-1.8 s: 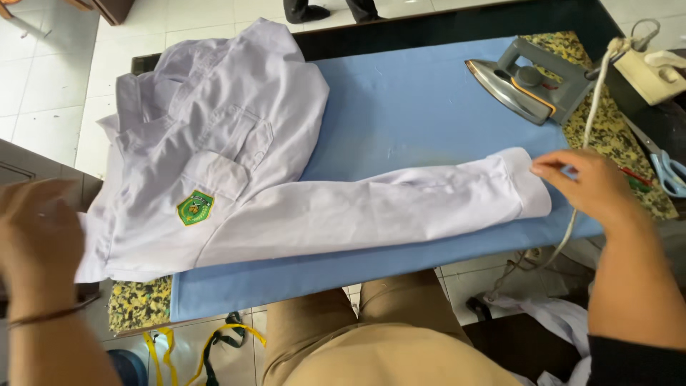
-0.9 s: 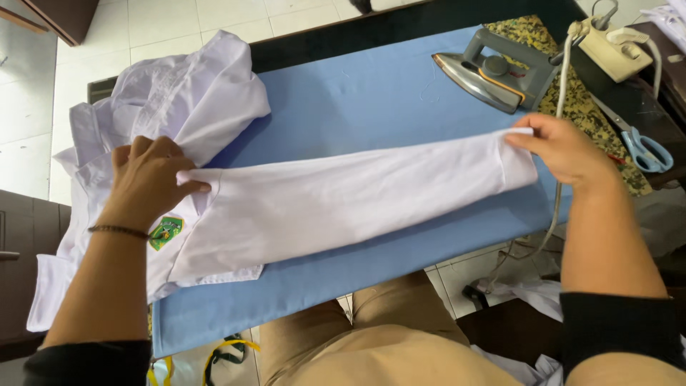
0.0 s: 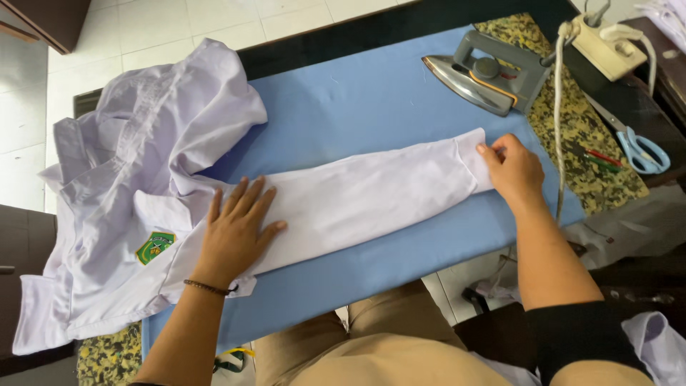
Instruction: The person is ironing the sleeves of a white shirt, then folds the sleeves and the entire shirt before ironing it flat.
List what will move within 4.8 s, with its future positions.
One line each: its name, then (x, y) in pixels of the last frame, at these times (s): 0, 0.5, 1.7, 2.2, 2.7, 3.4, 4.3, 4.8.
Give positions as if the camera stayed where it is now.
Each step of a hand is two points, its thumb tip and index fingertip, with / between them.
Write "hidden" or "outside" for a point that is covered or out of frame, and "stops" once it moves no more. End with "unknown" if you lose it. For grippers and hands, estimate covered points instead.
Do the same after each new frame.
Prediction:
white long-sleeved shirt with green badge: (188, 193) (171, 195) (176, 193) (178, 202) (175, 197) (175, 197) (159, 214) (169, 208)
gray clothes iron: (486, 73) (486, 73) (486, 73) (486, 73) (481, 70) (397, 188) (268, 229) (346, 214)
left hand: (287, 223)/(274, 191) (212, 195)/(205, 162) (187, 267)/(199, 260) (272, 290)/(256, 253) (283, 271)/(265, 239) (189, 334)/(167, 324) (185, 351)/(177, 339) (202, 291)/(181, 260)
right hand: (481, 148)/(494, 151) (449, 144)/(468, 138) (453, 122)/(472, 118) (425, 170)/(430, 135) (471, 63)/(488, 30) (369, 210)/(389, 177) (229, 271)/(246, 229) (307, 234)/(329, 204)

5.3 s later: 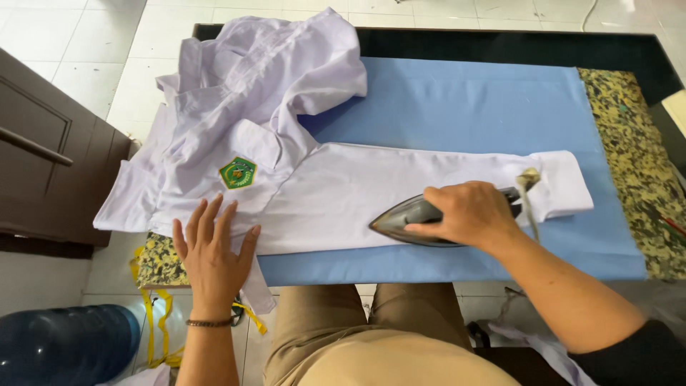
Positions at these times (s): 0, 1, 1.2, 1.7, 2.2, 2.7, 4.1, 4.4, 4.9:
white long-sleeved shirt with green badge: (273, 137) (268, 133) (266, 133) (266, 128) (270, 129) (290, 131) (264, 135) (272, 131) (268, 140)
gray clothes iron: (445, 217) (298, 220) (258, 227) (206, 231) (188, 234) (362, 188) (506, 128) (574, 95) (574, 95)
left hand: (257, 227)/(234, 204) (124, 226)/(74, 234) (121, 227)/(73, 235) (117, 226)/(79, 237) (117, 229)/(78, 238) (133, 213)/(89, 218) (118, 229)/(96, 231) (140, 217)/(90, 212) (254, 246)/(264, 240)
right hand: (409, 232)/(440, 212) (289, 231)/(315, 201) (254, 246)/(275, 214) (198, 237)/(217, 210) (179, 231)/(197, 206) (333, 178)/(364, 162) (460, 118)/(495, 107) (472, 100)/(492, 77) (574, 127)/(571, 90)

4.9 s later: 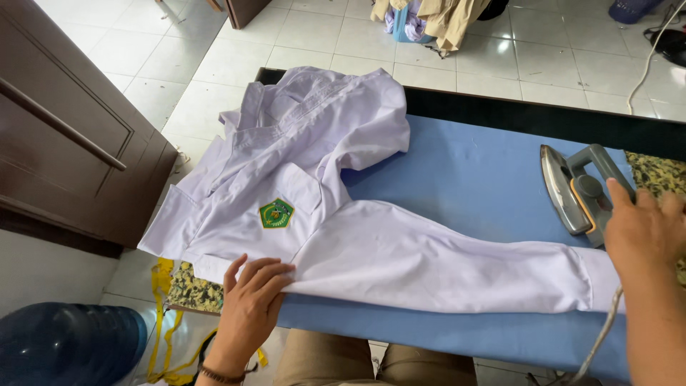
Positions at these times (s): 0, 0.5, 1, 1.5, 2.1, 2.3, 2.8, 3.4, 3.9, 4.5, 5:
white long-sleeved shirt with green badge: (311, 184) (289, 209) (304, 211) (346, 226) (346, 227) (344, 230) (339, 235) (340, 229) (357, 221) (360, 206) (365, 208)
left hand: (282, 286)/(292, 282) (210, 364)/(205, 353) (242, 353)/(247, 347) (225, 350)/(232, 346) (229, 380)/(223, 352) (224, 372)/(222, 353) (196, 348)/(175, 366) (171, 289)/(140, 282) (211, 283)/(183, 250) (262, 236)/(235, 206) (211, 220)/(192, 226)
right hand: (619, 215)/(617, 177) (458, 203)/(455, 193) (456, 143)/(454, 144) (574, 289)/(555, 273) outside (567, 373)/(564, 382) (556, 279)/(551, 294) (467, 193)/(488, 198) (541, 176)/(542, 166) (518, 131)/(532, 123) (544, 138)/(554, 141)

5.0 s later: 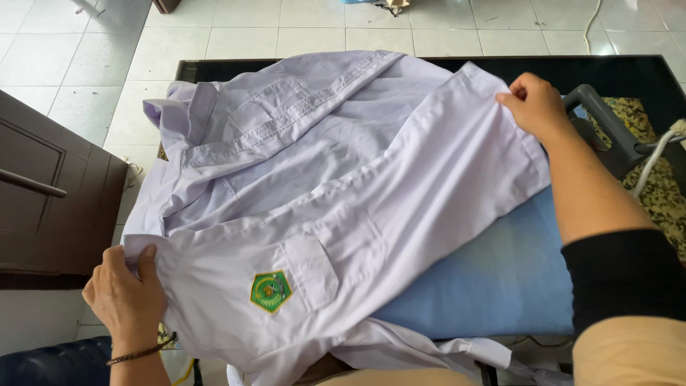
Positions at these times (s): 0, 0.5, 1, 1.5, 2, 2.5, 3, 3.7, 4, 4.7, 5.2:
small red and green thread snips: outside outside outside outside outside outside (670, 265) (401, 219) (383, 216) (416, 214) (409, 220)
left hand: (148, 251)/(128, 261) (219, 276)/(213, 266) (358, 363)/(355, 363) (354, 377)/(343, 369) (335, 338)/(290, 287) (332, 337)/(292, 285) (315, 303)/(303, 280) (372, 203)/(367, 205) (374, 202)/(367, 203) (384, 219)/(380, 217) (381, 211)/(375, 213)
right hand: (495, 97)/(506, 99) (519, 141)/(535, 157) (540, 163)/(564, 161) (493, 181)/(494, 171) (384, 210)/(387, 213) (454, 206)/(460, 217) (664, 261)/(670, 253) (391, 223)/(397, 217) (380, 219)/(390, 220) (407, 216)/(416, 214) (399, 224)/(407, 221)

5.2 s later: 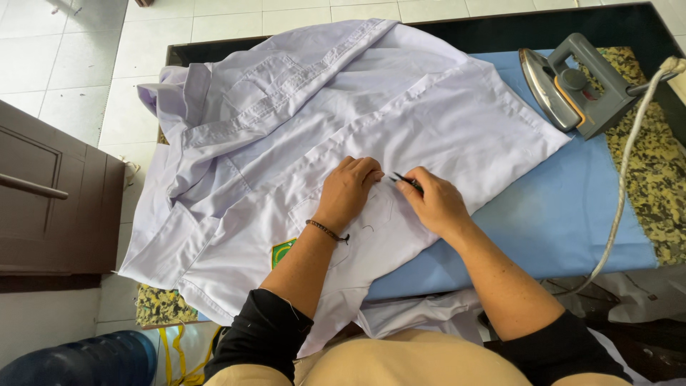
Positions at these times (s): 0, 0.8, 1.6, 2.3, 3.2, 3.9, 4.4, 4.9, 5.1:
white long-sleeved shirt with green badge: (327, 161) (327, 161) (322, 166) (336, 152) (348, 136) (331, 156) (332, 157) (324, 159) (321, 161)
gray clothes iron: (573, 87) (573, 87) (573, 87) (573, 87) (573, 87) (573, 87) (576, 75) (451, 122) (464, 91)
small red and green thread snips: (408, 181) (435, 184) (664, 226) (664, 226) (664, 226) (664, 226) hidden hidden hidden
left hand: (381, 175)/(375, 177) (357, 170)/(355, 172) (199, 252)/(186, 237) (438, 78)/(424, 86) (463, 55)/(467, 37) (276, 180)/(266, 171) (268, 184)/(259, 189) (168, 257)/(134, 249) (145, 256)/(132, 261)
right hand: (399, 186)/(407, 183) (438, 188)/(443, 181) (524, 148)/(528, 134) (531, 154)/(537, 149) (543, 151)/(553, 142) (567, 94)/(577, 77) (561, 42)/(597, 43) (415, 130)/(453, 105) (423, 77)/(464, 66)

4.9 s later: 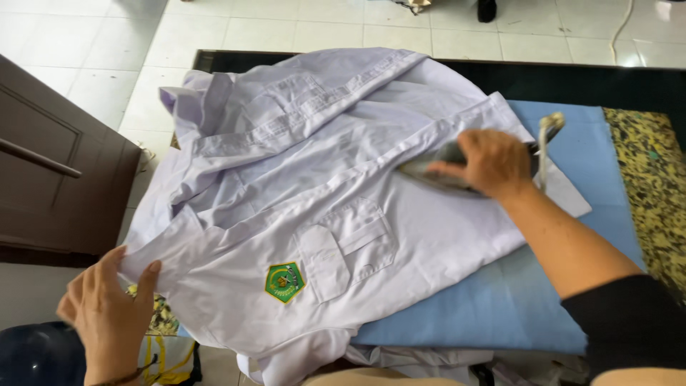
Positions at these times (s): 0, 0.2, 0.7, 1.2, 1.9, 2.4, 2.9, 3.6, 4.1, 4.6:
white long-sleeved shirt with green badge: (332, 188) (330, 189) (326, 199) (328, 195) (328, 195) (328, 195) (328, 195) (304, 200) (316, 194) (332, 201)
gray clothes iron: (469, 169) (487, 139) (345, 180) (341, 178) (314, 195) (354, 173) (482, 158) (314, 256) (286, 267) (403, 213)
left hand: (158, 268)/(126, 253) (137, 261)/(123, 263) (140, 256)/(124, 259) (162, 216)/(135, 215) (207, 206)/(199, 203) (236, 300)/(184, 255) (210, 350)/(190, 348) (209, 364)/(223, 375) (214, 362)/(223, 373) (210, 338)/(204, 329)
right hand: (431, 173)/(473, 154) (447, 118)/(491, 114) (310, 192)/(337, 165) (311, 192)/(330, 165) (276, 216)/(296, 185) (316, 175)/(344, 155) (442, 136)/(486, 141) (277, 289)/(307, 257) (235, 290)/(270, 259) (357, 208)/(402, 198)

